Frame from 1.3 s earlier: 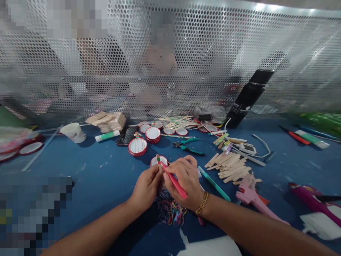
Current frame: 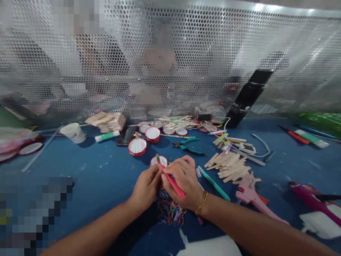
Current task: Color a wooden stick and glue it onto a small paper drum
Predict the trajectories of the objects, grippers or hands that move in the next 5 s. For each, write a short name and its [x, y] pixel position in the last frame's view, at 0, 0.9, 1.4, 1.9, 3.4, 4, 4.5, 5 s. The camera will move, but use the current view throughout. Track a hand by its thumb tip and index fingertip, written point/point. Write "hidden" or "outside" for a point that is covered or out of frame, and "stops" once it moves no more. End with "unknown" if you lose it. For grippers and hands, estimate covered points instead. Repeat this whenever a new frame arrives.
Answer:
pink marker pen: [173, 183] [173, 184] [173, 183] [173, 184] [174, 182] [173, 183] [175, 175] [176, 168]
left hand: [165, 169]/[166, 178] [165, 171]/[166, 178] [164, 169]/[166, 177] [165, 170]/[166, 178] [165, 169]/[166, 178] [165, 169]/[167, 177] [163, 167]/[163, 177] [161, 164]/[163, 170]
right hand: [164, 175]/[165, 176] [163, 175]/[164, 177] [165, 174]/[165, 176] [164, 175]/[165, 177] [165, 173]/[166, 175] [164, 174]/[165, 175] [166, 169]/[163, 168] [160, 176]/[168, 156]

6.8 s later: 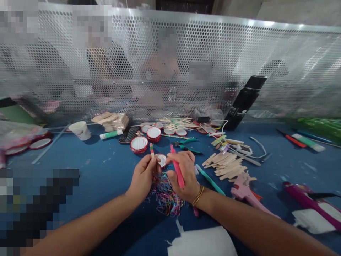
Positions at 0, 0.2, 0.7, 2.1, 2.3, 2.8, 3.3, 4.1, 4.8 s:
pink marker pen: [177, 168] [175, 176] [173, 178] stops
wooden stick with colored stripes: [153, 156] [158, 160] [160, 161] stops
left hand: [159, 156]/[160, 163] [165, 161]/[163, 169] [163, 164]/[163, 169] [165, 165]/[162, 173] [165, 165]/[163, 172] stops
right hand: [169, 172]/[166, 157] [166, 176]/[160, 161] [164, 169]/[165, 170] stops

